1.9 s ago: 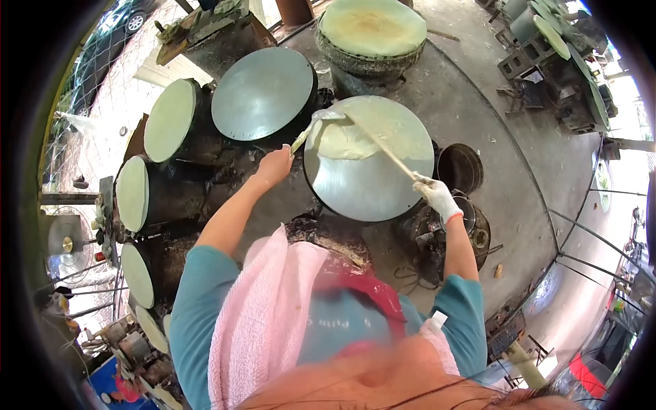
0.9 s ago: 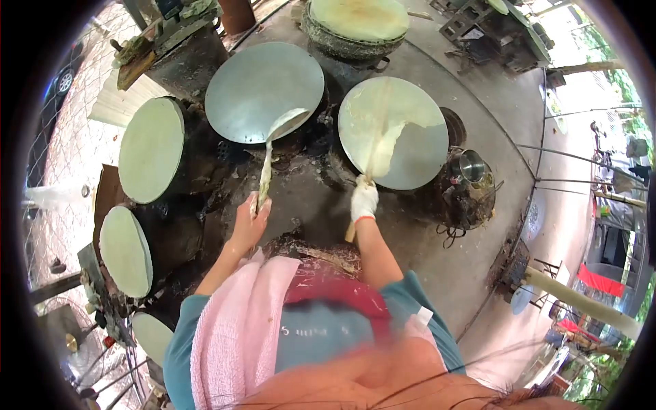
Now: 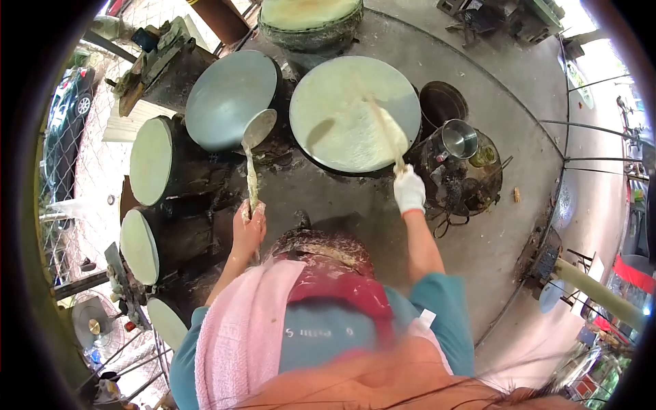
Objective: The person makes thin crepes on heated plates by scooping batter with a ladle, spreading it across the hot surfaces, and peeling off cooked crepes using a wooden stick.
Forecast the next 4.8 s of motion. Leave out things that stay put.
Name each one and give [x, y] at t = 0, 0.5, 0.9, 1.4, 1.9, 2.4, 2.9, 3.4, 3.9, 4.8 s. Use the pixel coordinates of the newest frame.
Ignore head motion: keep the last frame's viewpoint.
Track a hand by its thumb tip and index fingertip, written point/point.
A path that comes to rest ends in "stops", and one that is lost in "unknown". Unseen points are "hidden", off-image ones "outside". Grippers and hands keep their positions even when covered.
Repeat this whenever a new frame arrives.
metal ladle: [251, 172] [265, 176] [270, 170] [350, 89] [333, 127] [269, 91] [218, 75] [177, 93] [158, 123] [157, 148]
flat wooden stick: [387, 138] [381, 93] [394, 92] [399, 146] [381, 148] [342, 132] [242, 76] [221, 82] [239, 74] [214, 83]
left hand: [263, 205]/[262, 208] [277, 206]/[277, 208] [282, 204]/[282, 209] [354, 100]/[352, 107] [337, 133]/[339, 137] [259, 104]/[267, 109] [221, 79]/[222, 87] [179, 111]/[179, 111] [161, 141]/[162, 146] [164, 163]/[166, 168]
right hand: [398, 170]/[403, 172] [417, 135]/[427, 121] [407, 157]/[416, 141] [404, 186]/[401, 179] [368, 187]/[365, 189] [370, 189]/[369, 182] [251, 116]/[262, 106] [229, 114]/[238, 109] [249, 99]/[254, 96] [240, 87]/[245, 87]

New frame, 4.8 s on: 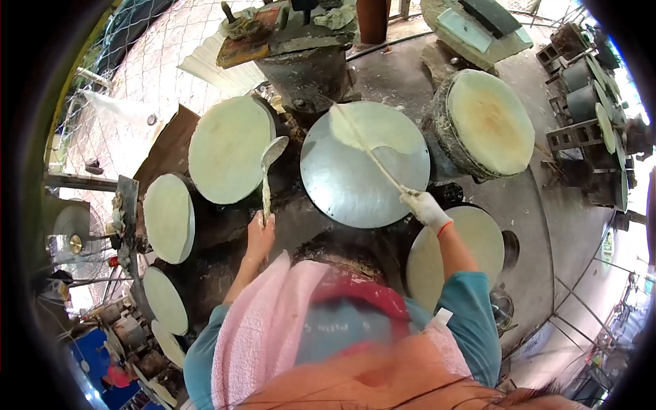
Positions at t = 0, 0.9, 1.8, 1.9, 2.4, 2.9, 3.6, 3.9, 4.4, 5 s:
metal ladle: [266, 184] [276, 168] [262, 207] [239, 196] [229, 215] [252, 237] [255, 238] [259, 233] [289, 232] [336, 164]
flat wooden stick: [373, 156] [362, 178] [327, 197] [300, 186] [319, 186] [377, 210] [405, 126] [393, 139] [402, 208] [385, 213]
left hand: [271, 216]/[270, 221] [279, 193]/[271, 196] [255, 238]/[254, 229] [238, 231]/[238, 228] [232, 243]/[233, 246] [263, 266]/[263, 271] [266, 270]/[267, 273] [270, 267]/[270, 270] [296, 262]/[300, 266] [336, 173]/[339, 183]
right hand: [403, 200]/[401, 193] [416, 203]/[411, 197] [318, 221]/[317, 229] [298, 208]/[295, 216] [330, 232]/[336, 235] [383, 244]/[389, 245] [426, 167]/[441, 156] [404, 206]/[413, 188] [400, 249]/[396, 251] [390, 256]/[388, 248]

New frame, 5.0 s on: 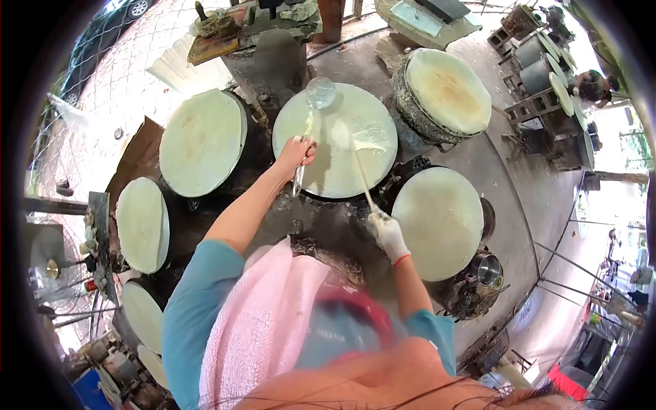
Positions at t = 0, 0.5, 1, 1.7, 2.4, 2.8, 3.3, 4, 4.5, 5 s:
metal ladle: [311, 128] [305, 163] [257, 185] [111, 281] [111, 292] [111, 242] [113, 229] [140, 230] [187, 286] outside
flat wooden stick: [362, 176] [336, 194] [368, 174] [150, 201] [103, 152] [186, 76] [186, 94] outside [392, 78] [283, 148]
thin round crepe: [140, 224] [140, 224] [140, 224] [140, 224] [116, 202] [198, 146] [197, 145] [368, 39] [452, 87] hidden
left hand: [311, 137]/[315, 146] [315, 174]/[314, 176] [249, 201]/[261, 207] [115, 290]/[121, 288] [115, 302]/[117, 296] [113, 259]/[114, 251] [114, 245]/[117, 238] [140, 241]/[146, 237] [189, 305]/[196, 296] outside
right hand: [373, 217]/[370, 211] [336, 228]/[334, 225] [375, 209]/[372, 215] [165, 227]/[169, 221] [111, 179]/[114, 173] [210, 106]/[214, 93] [211, 107]/[216, 85] [414, 3]/outside [432, 96]/[430, 91] [333, 190]/[335, 175]

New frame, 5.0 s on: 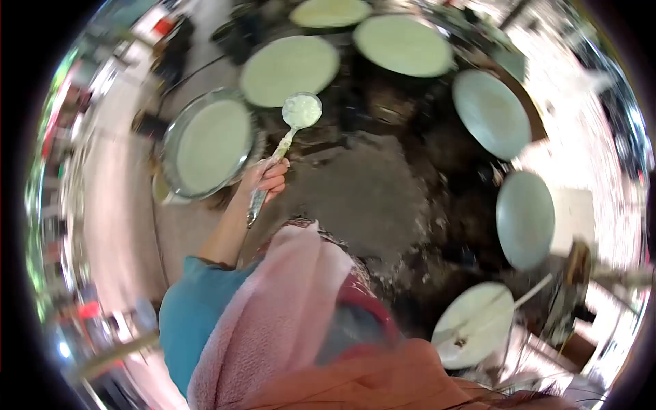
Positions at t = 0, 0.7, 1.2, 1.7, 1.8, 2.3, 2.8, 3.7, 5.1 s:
metal ladle: [283, 147] [217, 134] [212, 183] [134, 146] [140, 137] [279, 76] [520, 108] [486, 62] [460, 56]
flat wooden stick: [502, 313] [289, 155] [247, 203] [280, 147] [298, 134] [407, 166] [518, 178] [514, 129] [522, 115]
left hand: [273, 155]/[280, 165] [210, 146]/[210, 149] [212, 185]/[215, 187] [133, 152]/[139, 153] [139, 137]/[142, 137] [273, 82]/[275, 94] [517, 109]/[516, 118] [477, 69]/[477, 68] [460, 67]/[458, 69]
right hand: [457, 333]/[464, 337] [293, 202]/[305, 193] [265, 238]/[270, 232] [284, 212]/[294, 198] [299, 201]/[309, 190] [384, 215]/[389, 213] [494, 208]/[501, 209] [500, 139]/[496, 141] [530, 143]/[526, 143]

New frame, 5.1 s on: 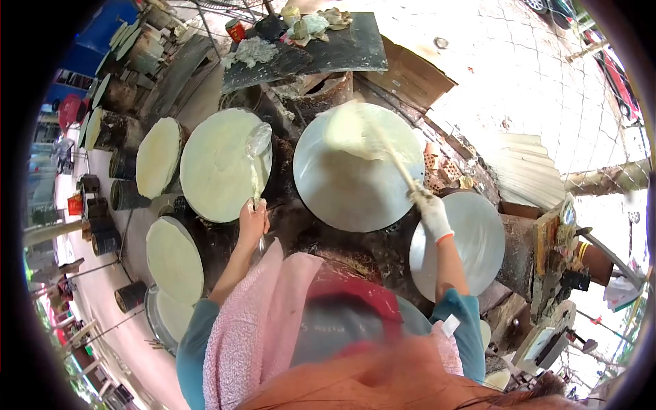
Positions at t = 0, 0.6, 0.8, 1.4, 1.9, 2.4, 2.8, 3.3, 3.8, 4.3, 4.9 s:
metal ladle: [255, 182] [256, 198] [256, 196] [282, 186] [264, 200] [211, 199] [233, 211] [257, 225] [265, 221] [303, 208] [335, 186]
flat wooden stick: [390, 152] [356, 164] [370, 144] [363, 181] [326, 204] [337, 207] [364, 193] [364, 217] [396, 144] [408, 226] [364, 212]
left hand: [264, 199]/[264, 208] [265, 215]/[264, 224] [265, 213]/[263, 222] [273, 209]/[266, 209] [255, 224]/[255, 221] [213, 224]/[214, 226] [235, 239]/[235, 242] [263, 251]/[262, 254] [270, 250]/[269, 251] [305, 229]/[301, 234] [336, 196]/[334, 203]
right hand: [415, 192]/[411, 191] [397, 204]/[394, 199] [412, 179]/[407, 176] [400, 203]/[397, 203] [313, 225]/[309, 226] [322, 224]/[321, 226] [354, 235]/[356, 236] [373, 250]/[380, 241] [395, 191]/[408, 182] [398, 254]/[396, 248] [349, 257]/[346, 253]

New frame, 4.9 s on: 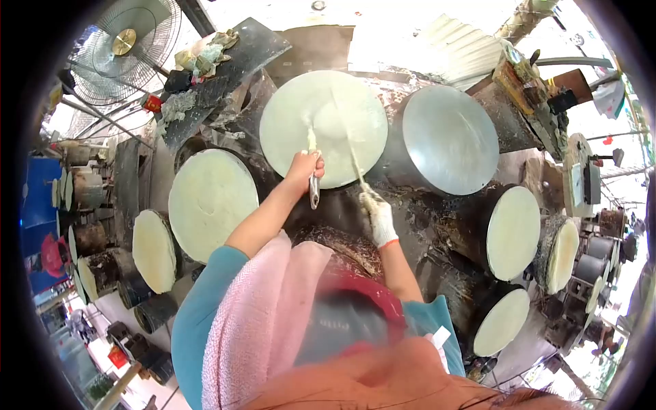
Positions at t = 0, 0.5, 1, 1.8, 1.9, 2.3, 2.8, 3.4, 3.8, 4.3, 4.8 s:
metal ladle: [312, 143] [305, 128] [486, 126] [433, 106] [422, 106] [399, 101] [416, 120] [390, 153] [404, 121] [411, 176] [373, 139]
flat wooden stick: [351, 149] [347, 160] [506, 160] [477, 145] [475, 136] [481, 140] [480, 138] [465, 139] [471, 141] [462, 170] [413, 146]
left hand: [318, 151]/[321, 157] [302, 142]/[309, 149] [484, 132]/[483, 141] [430, 128]/[426, 132] [419, 130]/[415, 134] [405, 127]/[403, 129] [423, 143]/[423, 150] [396, 174]/[398, 183] [404, 141]/[396, 145] [403, 198]/[397, 197] [371, 165]/[367, 165]
right hand: [366, 194]/[361, 196] [357, 196]/[356, 191] [488, 204]/[495, 199] [472, 176]/[467, 176] [476, 177]/[474, 174] [491, 174]/[489, 170] [494, 167]/[489, 166] [500, 167]/[493, 165] [506, 169]/[500, 161] [500, 200]/[493, 195] [407, 163]/[401, 166]

